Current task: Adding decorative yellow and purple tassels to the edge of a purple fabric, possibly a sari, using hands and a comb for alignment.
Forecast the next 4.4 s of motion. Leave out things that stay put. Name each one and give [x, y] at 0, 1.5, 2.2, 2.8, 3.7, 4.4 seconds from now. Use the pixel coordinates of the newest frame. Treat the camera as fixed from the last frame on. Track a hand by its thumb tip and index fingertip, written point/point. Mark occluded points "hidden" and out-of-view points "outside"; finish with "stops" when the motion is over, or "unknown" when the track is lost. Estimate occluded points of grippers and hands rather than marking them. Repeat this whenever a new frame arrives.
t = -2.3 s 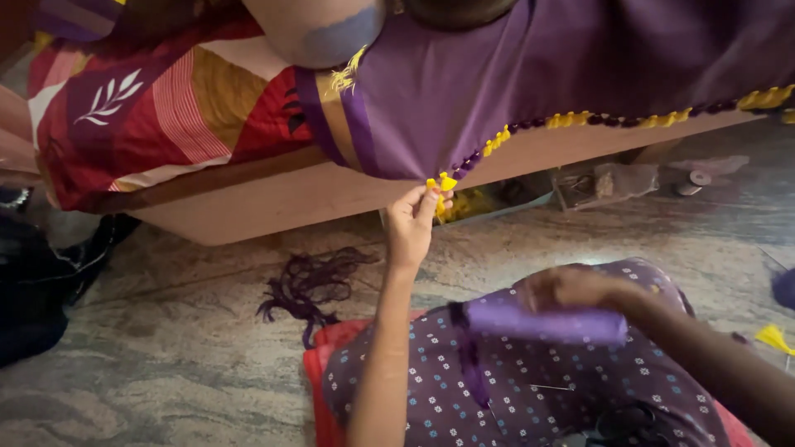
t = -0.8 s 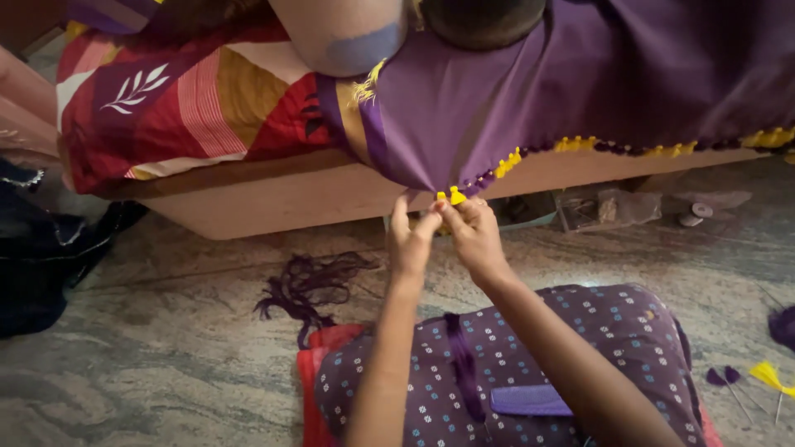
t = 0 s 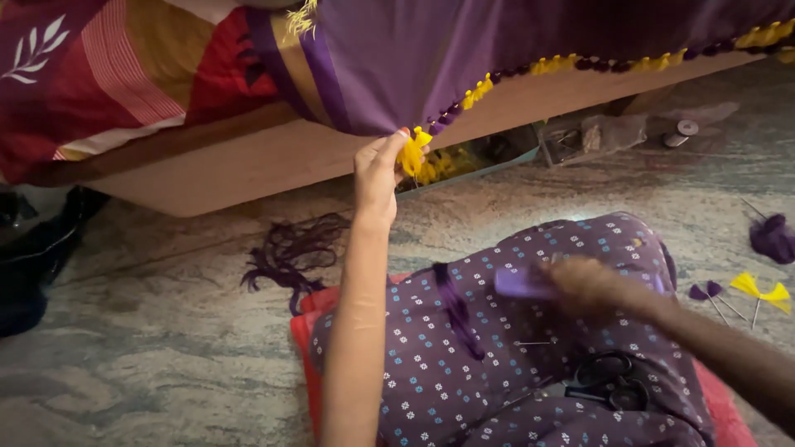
lavender plastic comb: [559, 286] [518, 343] stops
left hand: [401, 133]/[417, 138] [407, 162]/[416, 157] [402, 158]/[410, 163] [407, 144]/[418, 149] [407, 154]/[411, 141] [406, 155]/[417, 149]
right hand: [557, 301]/[542, 279] [437, 183]/[426, 172] [404, 177]/[395, 167] [415, 157]/[407, 158] [343, 67]/[336, 70] [314, 219]/[300, 201]

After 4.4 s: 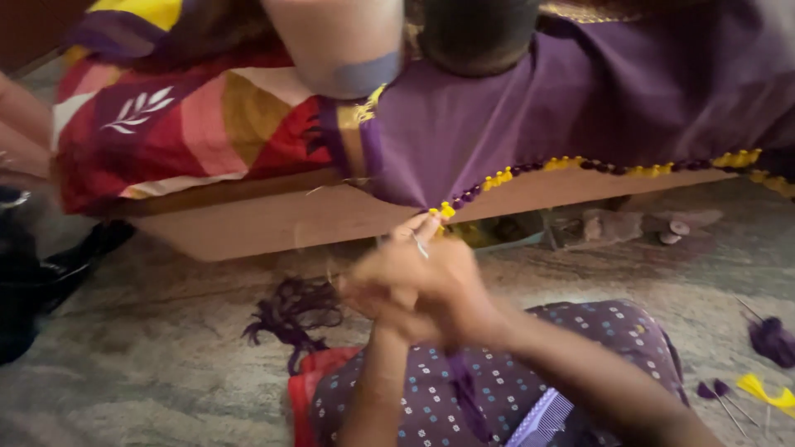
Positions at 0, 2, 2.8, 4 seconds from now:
yellow silk tassel: [435, 215] [433, 199] [429, 207] [432, 211]
left hand: [433, 219]/[443, 214] [434, 197]/[438, 198] [434, 209]/[439, 211] [433, 213]/[443, 214]
right hand: [367, 286]/[358, 269] outside [452, 195]/[444, 195] [466, 212]/[463, 206]

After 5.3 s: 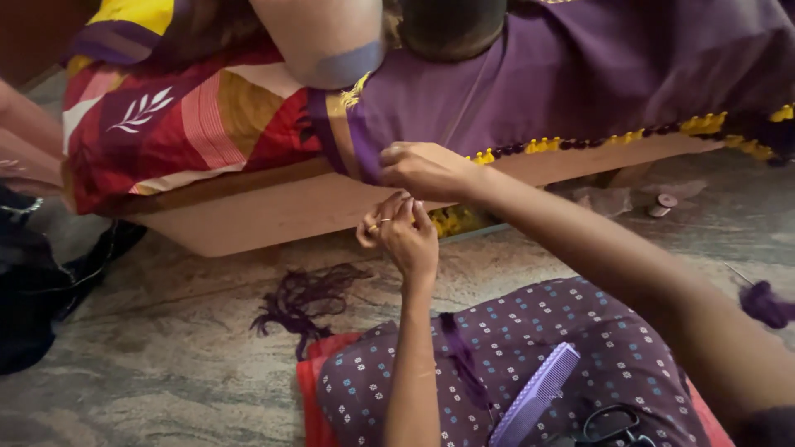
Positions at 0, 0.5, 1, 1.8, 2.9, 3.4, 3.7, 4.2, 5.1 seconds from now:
right hand: [398, 190]/[395, 183] [426, 201]/[422, 191] [403, 193]/[399, 186] [425, 200]/[418, 195] [420, 212]/[423, 194] [426, 186]/[417, 184] [408, 193]/[404, 177] [405, 202]/[399, 190] [429, 202]/[429, 193]

